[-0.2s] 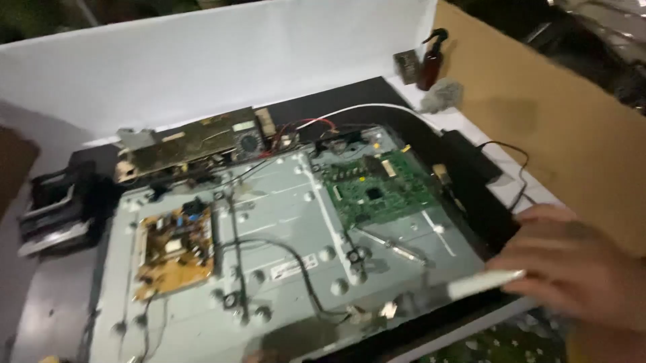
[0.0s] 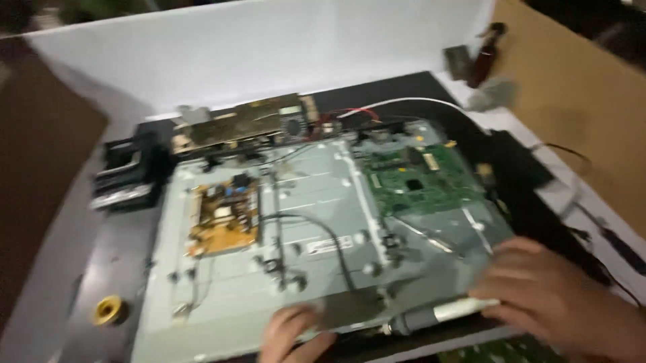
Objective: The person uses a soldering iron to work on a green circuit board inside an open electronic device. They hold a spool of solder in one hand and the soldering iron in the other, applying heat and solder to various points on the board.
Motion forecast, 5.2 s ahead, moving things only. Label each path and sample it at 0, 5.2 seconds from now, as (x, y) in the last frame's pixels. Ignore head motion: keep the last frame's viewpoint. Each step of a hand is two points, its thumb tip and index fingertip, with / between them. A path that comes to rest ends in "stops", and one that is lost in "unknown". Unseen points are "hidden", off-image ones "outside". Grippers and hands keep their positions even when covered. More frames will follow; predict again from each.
yellow solder spool: (109, 311) (366, 175)
left hand: (340, 336)/(347, 324) (368, 175)/(369, 168)
right hand: (487, 311)/(472, 295) (563, 155)/(540, 167)

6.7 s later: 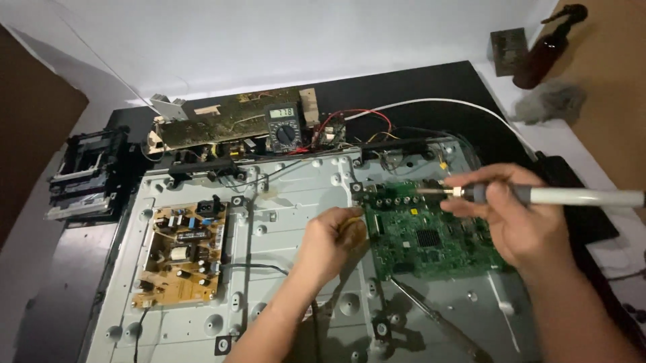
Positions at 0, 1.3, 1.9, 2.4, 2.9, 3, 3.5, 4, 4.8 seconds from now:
white and grey soldering iron: (547, 196) outside outside outside outside outside (605, 173) (557, 185) (553, 191)
yellow solder spool: (351, 232) (402, 202) (340, 223) (323, 267) (357, 237) (370, 226) (391, 213) (403, 208) hidden
left hand: (354, 226)/(363, 217) (410, 201)/(416, 191) (348, 219)/(351, 208) (336, 258)/(336, 247) (370, 232)/(371, 217) (382, 219)/(383, 212) (400, 206)/(403, 201) (413, 204)/(414, 197) (422, 202)/(427, 193)
right hand: (488, 188)/(468, 184) (590, 210)/(602, 194) outside outside outside outside (548, 167)/(548, 166) (510, 178)/(518, 176) (499, 191)/(510, 186)

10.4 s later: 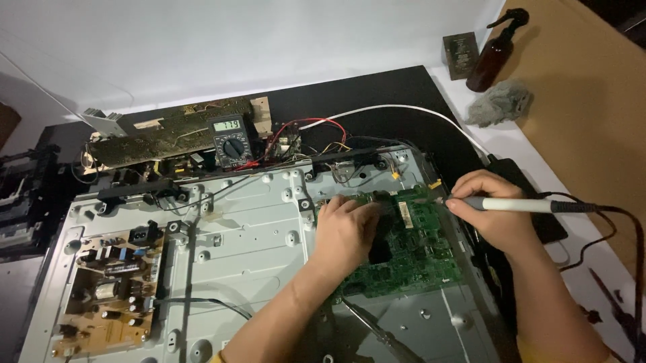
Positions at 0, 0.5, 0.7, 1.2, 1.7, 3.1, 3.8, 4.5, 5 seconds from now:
white and grey soldering iron: (497, 204) (497, 205) (496, 205) (502, 204) (498, 203) (512, 204) (502, 203) stops
left hand: (375, 215)/(382, 208) (376, 214)/(384, 207) (375, 213)/(384, 208) (379, 213)/(384, 207) (376, 213)/(383, 208) (366, 198)/(362, 199) (368, 202)/(366, 192) (376, 203)/(381, 189) (378, 205)/(383, 190)
right hand: (450, 203)/(458, 202) (449, 204)/(458, 203) (449, 204)/(457, 203) (454, 202)/(463, 203) (451, 202)/(460, 201) (462, 200)/(473, 200) (454, 202)/(463, 202) stops

